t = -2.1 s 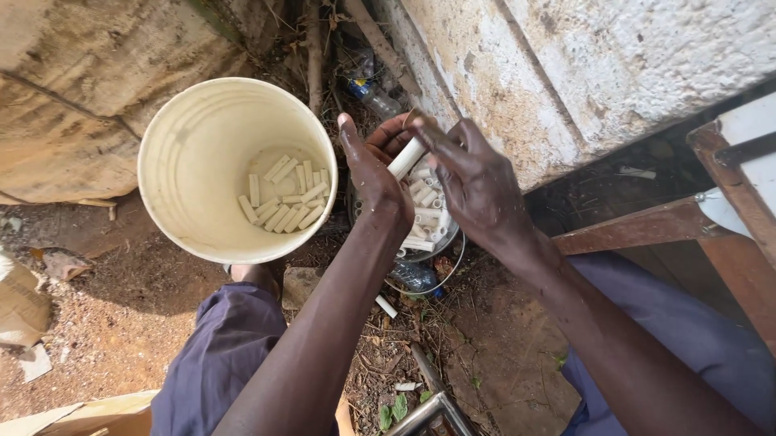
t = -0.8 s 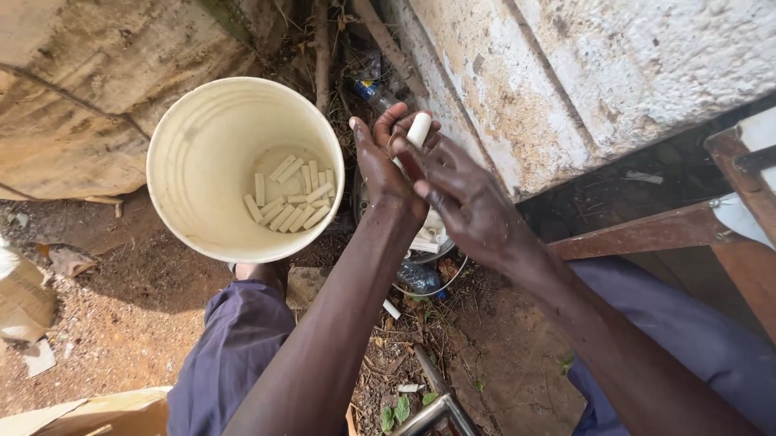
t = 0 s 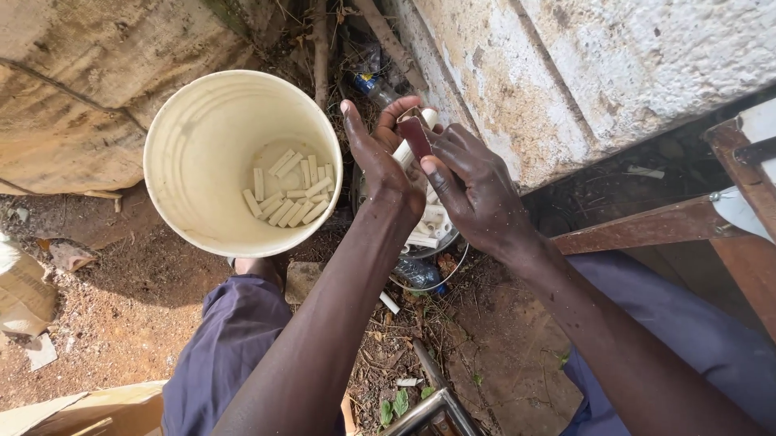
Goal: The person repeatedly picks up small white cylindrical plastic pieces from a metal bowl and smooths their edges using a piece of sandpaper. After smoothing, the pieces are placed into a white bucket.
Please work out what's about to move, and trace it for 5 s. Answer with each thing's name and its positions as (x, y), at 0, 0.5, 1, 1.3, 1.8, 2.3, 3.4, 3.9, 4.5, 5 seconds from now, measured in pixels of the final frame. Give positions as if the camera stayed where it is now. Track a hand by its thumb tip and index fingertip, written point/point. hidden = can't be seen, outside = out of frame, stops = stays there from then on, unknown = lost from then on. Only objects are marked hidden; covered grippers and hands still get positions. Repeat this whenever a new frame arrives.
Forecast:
dark red sandpaper: (415, 137) (430, 115) (419, 132) (436, 113) (442, 146) (441, 128) (410, 144) (447, 113) (467, 133) (445, 130)
white plastic tube: (412, 138) (430, 160) (431, 161) (431, 162) (422, 144) (430, 152) (411, 162) (422, 161) (435, 154) (427, 159)
left hand: (341, 112)/(413, 103) (381, 106)/(435, 115) (372, 103)/(435, 123) (378, 106)/(436, 126) (352, 104)/(414, 111) (379, 105)/(441, 111) (349, 138)/(415, 139) (351, 130)/(433, 133) (426, 125)/(452, 132) (397, 120)/(445, 143)
right hand: (425, 153)/(403, 152) (438, 131)/(420, 133) (435, 127)/(427, 145) (433, 133)/(427, 151) (456, 170)/(438, 170) (442, 160)/(440, 152) (422, 171)/(405, 151) (457, 134)/(448, 108) (455, 141)/(459, 114) (457, 146)/(441, 137)

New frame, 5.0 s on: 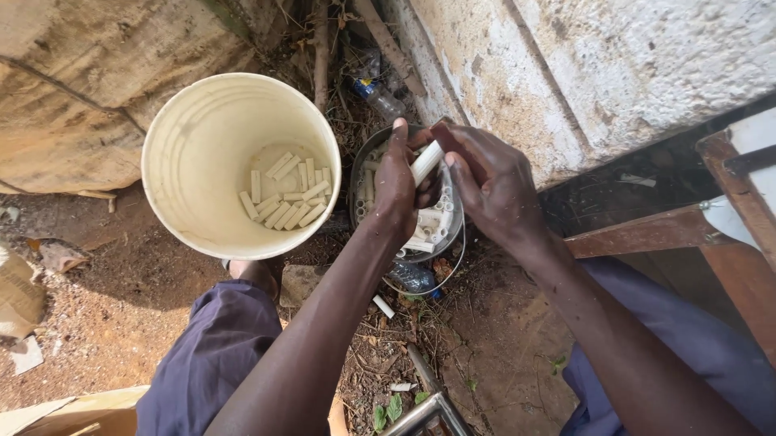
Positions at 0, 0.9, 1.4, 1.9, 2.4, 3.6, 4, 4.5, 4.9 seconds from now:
dark red sandpaper: (444, 136) (480, 141) (491, 153) (481, 149) (472, 153) (470, 162) (477, 141) (478, 132) (442, 126)
white plastic tube: (426, 163) hidden hidden hidden (327, 136) hidden hidden hidden hidden
white plastic tube: hidden hidden hidden hidden hidden hidden (423, 177) (421, 154) (410, 163)
left hand: (396, 125)/(443, 149) (420, 214)/(415, 204) (406, 201)/(401, 194) (397, 226)/(413, 205) (331, 141)/(321, 121) (400, 202)/(403, 202) (435, 180)/(430, 179) (416, 144)/(431, 116) (379, 133)/(426, 130)
right hand: (456, 151)/(440, 142) (484, 164)/(481, 132) (490, 173)/(490, 136) (481, 167)/(475, 127) (469, 169)/(467, 127) (468, 178)/(462, 141) (485, 154)/(475, 133) (491, 146)/(483, 113) (445, 140)/(438, 113)

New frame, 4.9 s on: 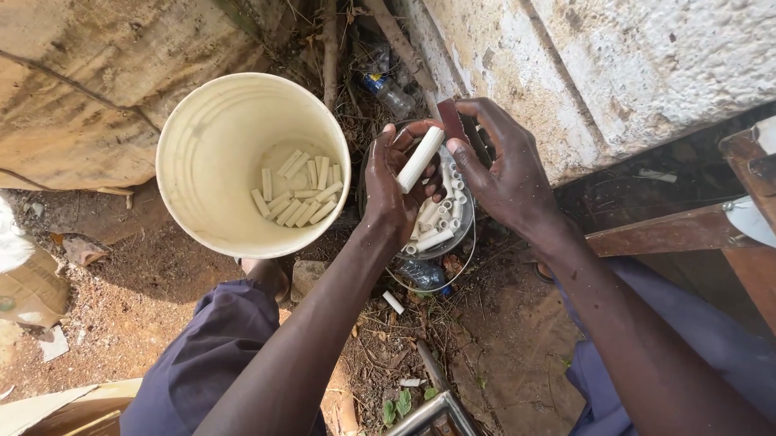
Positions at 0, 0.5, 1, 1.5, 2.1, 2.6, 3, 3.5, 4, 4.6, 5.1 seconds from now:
dark red sandpaper: (452, 122) hidden hidden hidden hidden (465, 113) (471, 118) hidden hidden (493, 94) (463, 111)
white plastic tube: (420, 159) (422, 146) (420, 164) (430, 144) (434, 157) (446, 152) (447, 148) (438, 152) (438, 142) (451, 146) (438, 141)
left hand: (389, 129)/(436, 126) (381, 115)/(443, 114) (409, 121)/(442, 120) (424, 131)/(443, 117) (433, 124)/(454, 111) (447, 129)/(455, 118) (447, 123)/(459, 111) (435, 126)/(450, 113) (428, 120)/(438, 117) (436, 117)/(454, 123) (433, 124)/(451, 119)
right hand: (455, 136)/(448, 109) (417, 181)/(397, 154) (437, 164)/(424, 132) (436, 178)/(411, 149) (459, 154)/(438, 130) (467, 132)/(457, 104) (471, 129)/(462, 105) (444, 149)/(443, 122) (435, 176)/(423, 158) (496, 109)/(493, 84) (463, 127)/(459, 95)

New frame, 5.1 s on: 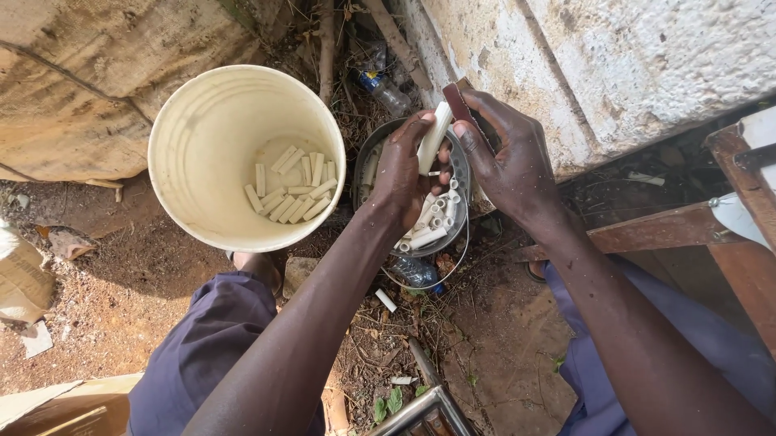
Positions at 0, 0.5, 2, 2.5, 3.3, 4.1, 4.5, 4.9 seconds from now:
dark red sandpaper: (458, 105) (450, 115) (431, 122) (431, 129) (422, 123) (408, 139) (404, 133) (428, 111)
white plastic tube: (433, 137) (424, 139) (416, 143) (419, 137) (417, 152) (435, 131) (430, 145) (425, 158)
left hand: (428, 119)/(446, 116) (389, 101)/(442, 108) (412, 117)/(431, 104) (422, 102)/(434, 98) (400, 105)/(431, 110) (384, 105)/(437, 117) (380, 99)/(432, 129) (389, 101)/(435, 112)
right hand: (458, 121)/(454, 90) (449, 127)/(437, 99) (436, 133)/(424, 107) (434, 143)/(427, 113) (423, 140)/(412, 133) (415, 156)/(400, 149) (412, 148)/(393, 143) (425, 123)/(419, 102)

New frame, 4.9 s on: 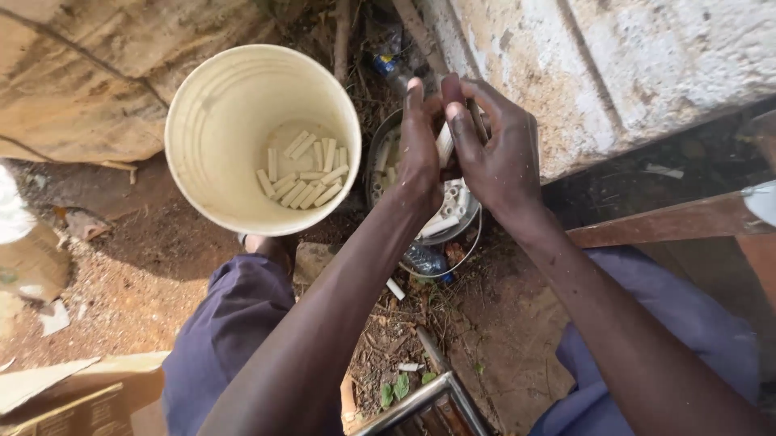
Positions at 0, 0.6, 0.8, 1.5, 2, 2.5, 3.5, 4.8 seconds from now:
dark red sandpaper: (452, 92) (446, 136) (445, 147) hidden hidden hidden (457, 142) (428, 122)
white plastic tube: (444, 143) (440, 157) (439, 160) (437, 167) (448, 157) (464, 142) (490, 136) (483, 133)
left hand: (410, 83)/(455, 95) (464, 99)/(467, 116) (424, 97)/(440, 99) (422, 180)/(415, 170) (422, 186)/(415, 180) (439, 155)/(427, 155) (457, 171)/(458, 111) (437, 137)/(437, 96)
right hand: (450, 104)/(441, 84) (451, 149)/(445, 114) (487, 104)/(483, 74) (438, 177)/(441, 167) (433, 188)/(439, 188) (452, 144)/(446, 156) (463, 136)/(465, 144) (478, 145)/(475, 118)

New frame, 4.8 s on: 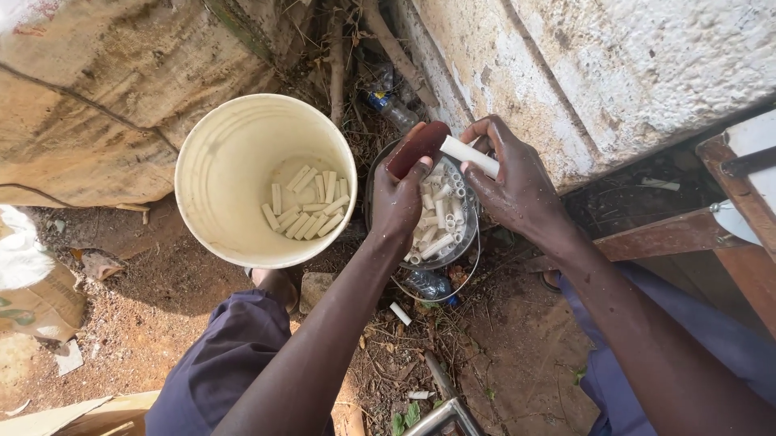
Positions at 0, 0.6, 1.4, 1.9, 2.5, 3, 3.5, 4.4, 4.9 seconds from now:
dark red sandpaper: (418, 149) (432, 155) (444, 149) (438, 151) (428, 148) (429, 138) stops
white plastic tube: (469, 156) (475, 141) (476, 146) (464, 150) (480, 133) (462, 156) (448, 165) (462, 152) (473, 146)
left hand: (427, 162)/(425, 125) (437, 155)/(440, 144) (427, 158)/(436, 147) (421, 152)/(433, 146) (408, 142)/(414, 139) (412, 134)/(415, 132) (406, 143)/(409, 141) (409, 134)/(408, 136) (410, 134)/(411, 134)
right hand: (466, 168)/(461, 143) (459, 146)/(464, 137) (463, 149)/(465, 147) (453, 154)/(458, 149) (467, 139)/(464, 123) (451, 154)/(446, 157) (447, 166)/(446, 161) (450, 158)/(459, 151) (463, 148)/(476, 137)

